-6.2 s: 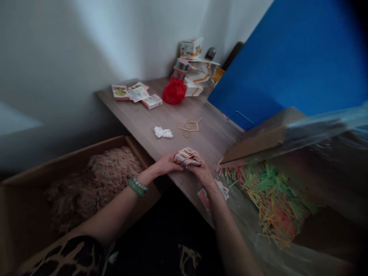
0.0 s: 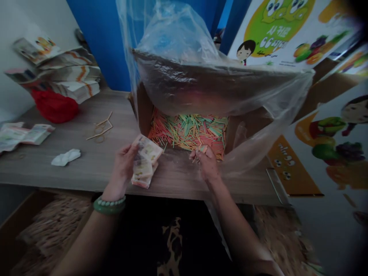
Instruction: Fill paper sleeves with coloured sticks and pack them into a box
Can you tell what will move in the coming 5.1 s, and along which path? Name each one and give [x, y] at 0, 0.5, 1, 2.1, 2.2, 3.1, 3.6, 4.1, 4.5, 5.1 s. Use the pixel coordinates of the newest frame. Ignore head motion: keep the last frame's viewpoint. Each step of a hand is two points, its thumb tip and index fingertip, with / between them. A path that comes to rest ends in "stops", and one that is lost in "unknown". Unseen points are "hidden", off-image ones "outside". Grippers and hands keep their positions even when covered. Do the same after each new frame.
stack of empty paper sleeves: [143, 174] [143, 174] [147, 165] [138, 164] [138, 162] [130, 165] stops
printed paper sleeve: [148, 150] [167, 167] [171, 167] [169, 168] [169, 167] [161, 169] [163, 172] [163, 175] [167, 177] [166, 178]
bunch of coloured sticks: [199, 152] [179, 160] [181, 162] [179, 164] [179, 163] [179, 157] [178, 158] [181, 158] [170, 159] [165, 166]
left hand: [140, 143]/[141, 148] [154, 155]/[154, 160] [154, 173]/[148, 160] [143, 165]/[132, 154] [142, 166]/[132, 154] [164, 165]/[160, 164] [165, 167]/[164, 169] [167, 169]/[164, 174] [170, 173]/[167, 175] [166, 173]/[165, 175]
right hand: [196, 150]/[195, 150] [173, 165]/[175, 167] [177, 166]/[180, 170] [174, 168]/[178, 173] [175, 168]/[178, 173] [178, 156]/[178, 157] [177, 157]/[175, 158] [183, 150]/[182, 152] [174, 150]/[173, 152] [168, 158]/[169, 163]

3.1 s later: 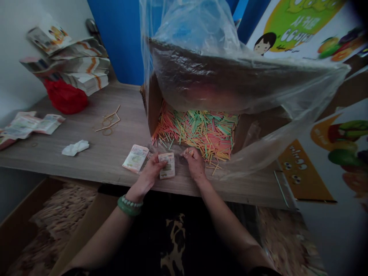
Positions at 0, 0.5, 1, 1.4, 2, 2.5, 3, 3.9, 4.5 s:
printed paper sleeve: [167, 165] [167, 168] [168, 171] [171, 174] [169, 175] [169, 175] [168, 174] [168, 168] [115, 157]
bunch of coloured sticks: [186, 154] [184, 155] [188, 156] [179, 156] [173, 163] [175, 163] [171, 163] hidden hidden
left hand: [171, 162]/[167, 160] [172, 163]/[171, 165] [174, 165]/[170, 170] [177, 169]/[173, 172] [173, 169]/[172, 172] [173, 169]/[171, 171] [173, 169]/[172, 172] [169, 162]/[174, 165] [107, 147]/[111, 145]
right hand: [185, 153]/[185, 155] [184, 155]/[182, 155] [191, 147]/[190, 150] [184, 146]/[182, 149] [177, 155]/[177, 159] [179, 155]/[180, 159] [175, 156]/[175, 160] [171, 166]/[174, 170] [155, 171]/[156, 172]

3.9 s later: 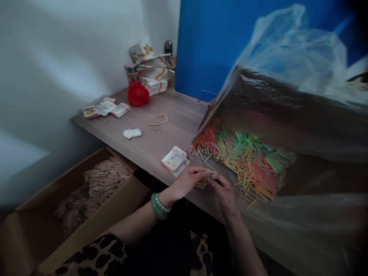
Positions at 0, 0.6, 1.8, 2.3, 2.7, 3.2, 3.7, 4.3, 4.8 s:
stack of empty paper sleeves: [175, 160] [175, 160] [175, 160] [175, 160] [175, 160] [173, 159] [186, 165] [180, 160] [180, 160]
printed paper sleeve: [205, 179] [157, 149] stops
crumpled white tissue: [132, 133] [132, 133] [140, 114] [138, 118] stops
left hand: [211, 173]/[212, 178] [153, 139]/[156, 138] [140, 118]/[142, 115] [135, 142]/[140, 143] [173, 156]/[167, 152] [166, 152]/[167, 154] [187, 165]/[185, 161] [192, 163]/[189, 163] [188, 161]/[190, 156]
right hand: [207, 177]/[207, 182] [187, 175]/[186, 177] unknown

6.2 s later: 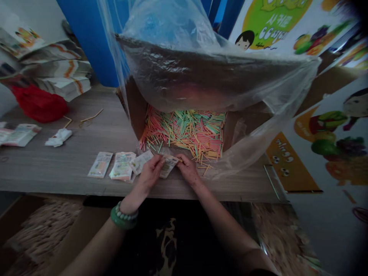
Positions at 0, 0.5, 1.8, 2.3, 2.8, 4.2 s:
printed paper sleeve: [168, 165] [164, 169] [164, 175] [161, 171] [166, 164] hidden
bunch of coloured sticks: [179, 159] [174, 163] [169, 165] [167, 165] hidden hidden
left hand: [166, 162]/[166, 165] [165, 168]/[167, 166] [169, 175]/[163, 181] [165, 172]/[163, 178] [174, 156]/[175, 162] unknown
right hand: [175, 161]/[174, 161] [173, 164]/[169, 164] [171, 155]/[171, 158] [167, 156]/[169, 158] [169, 151]/[166, 152] [147, 171]/[144, 170]

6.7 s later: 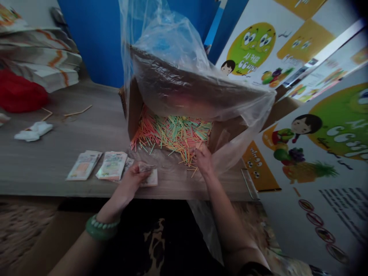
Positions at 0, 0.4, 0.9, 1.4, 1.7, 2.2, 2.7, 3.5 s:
bunch of coloured sticks: [197, 147] [174, 154] [172, 158] [172, 158] [170, 156] [154, 161] [152, 165] hidden
right hand: [192, 148]/[191, 148] [171, 154]/[168, 155] [171, 157]/[169, 159] [171, 157]/[170, 158] [169, 154]/[168, 154] [154, 155]/[154, 158] [148, 166]/[148, 167] [150, 172]/[151, 175]

